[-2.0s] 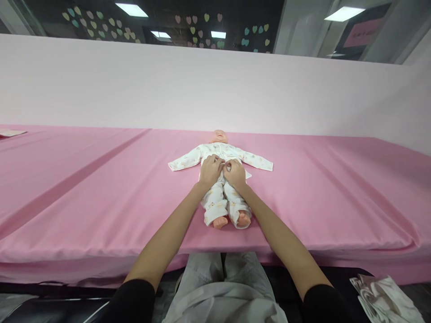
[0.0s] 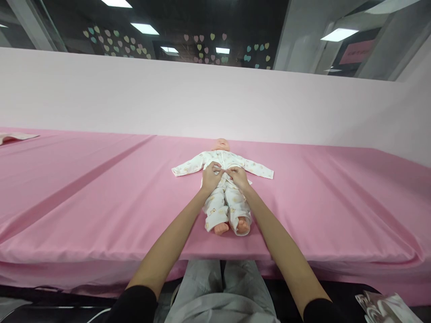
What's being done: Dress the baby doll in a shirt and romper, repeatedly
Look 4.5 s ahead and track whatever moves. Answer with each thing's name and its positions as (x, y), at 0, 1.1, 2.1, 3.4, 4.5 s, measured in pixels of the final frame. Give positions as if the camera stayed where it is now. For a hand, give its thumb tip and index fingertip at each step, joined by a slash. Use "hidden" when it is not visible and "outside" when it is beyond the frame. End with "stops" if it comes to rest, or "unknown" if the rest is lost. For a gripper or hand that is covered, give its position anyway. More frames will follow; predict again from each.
left hand: (224, 171)/(222, 167) (213, 172)/(212, 166) (213, 172)/(212, 166) (220, 154)/(219, 150) (223, 152)/(224, 152)
right hand: (226, 169)/(226, 172) (237, 172)/(237, 167) (237, 172)/(237, 167) (227, 154)/(223, 154) (231, 158)/(228, 152)

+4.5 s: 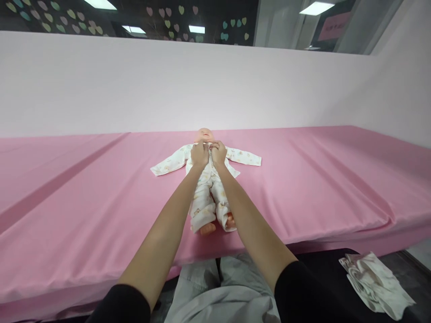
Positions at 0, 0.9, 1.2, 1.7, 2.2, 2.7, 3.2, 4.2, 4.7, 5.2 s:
left hand: (205, 144)/(207, 143) (204, 155)/(205, 155) (205, 156)/(206, 156) (208, 157)/(208, 157) (207, 156)/(207, 155) (204, 157)/(210, 155) (207, 165)/(209, 155) (206, 155)/(206, 156) (206, 160)/(208, 157) (206, 165)/(210, 167)
right hand: (214, 149)/(211, 143) (209, 156)/(207, 155) (210, 157)/(207, 156) (213, 157)/(209, 156) (212, 156)/(209, 155) (211, 155)/(209, 156) (210, 165)/(208, 156) (210, 157)/(208, 156) (210, 163)/(208, 156) (210, 167)/(212, 166)

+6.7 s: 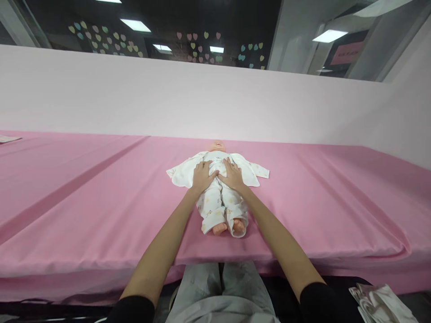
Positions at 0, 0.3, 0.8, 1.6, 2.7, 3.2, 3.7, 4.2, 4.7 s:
white patterned baby pants: (221, 201) (223, 201) (224, 207) (225, 220) (227, 273) (226, 303) outside outside hidden
left hand: (218, 172)/(214, 164) (216, 174)/(213, 166) (214, 188)/(211, 189) (216, 211)/(218, 204) (219, 290)/(231, 269) unknown
right hand: (217, 176)/(222, 161) (221, 176)/(227, 163) (223, 189)/(225, 185) (233, 211)/(235, 203) (243, 281)/(238, 288) unknown

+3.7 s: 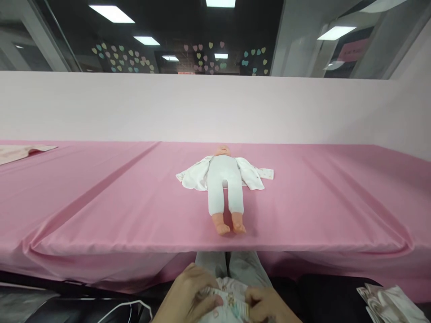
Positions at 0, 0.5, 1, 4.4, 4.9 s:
baby doll: (224, 179) (224, 179) (224, 179) (221, 188) (222, 190)
white patterned baby pants: (228, 302) (230, 286) (247, 220) hidden hidden
left hand: (224, 293)/(219, 295) (196, 273)/(182, 282) (236, 205)/(225, 173) (200, 169)/(200, 160) (192, 169)/(190, 166)
right hand: outside (268, 274)/(284, 273) (262, 203)/(279, 207) (205, 165)/(204, 167) (196, 166)/(196, 166)

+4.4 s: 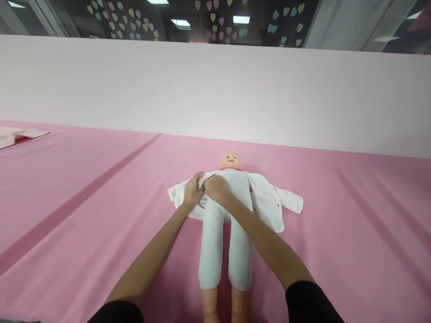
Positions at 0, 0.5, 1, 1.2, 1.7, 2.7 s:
left hand: (201, 187)/(203, 174) (192, 187)/(190, 181) (185, 190)/(183, 177) (185, 189)/(185, 180) (183, 191)/(183, 183) (223, 180)/(219, 187)
right hand: (208, 185)/(208, 186) (197, 184)/(197, 181) (211, 180)/(202, 175) (212, 180)/(203, 172) (214, 174)/(210, 165) (253, 181)/(255, 177)

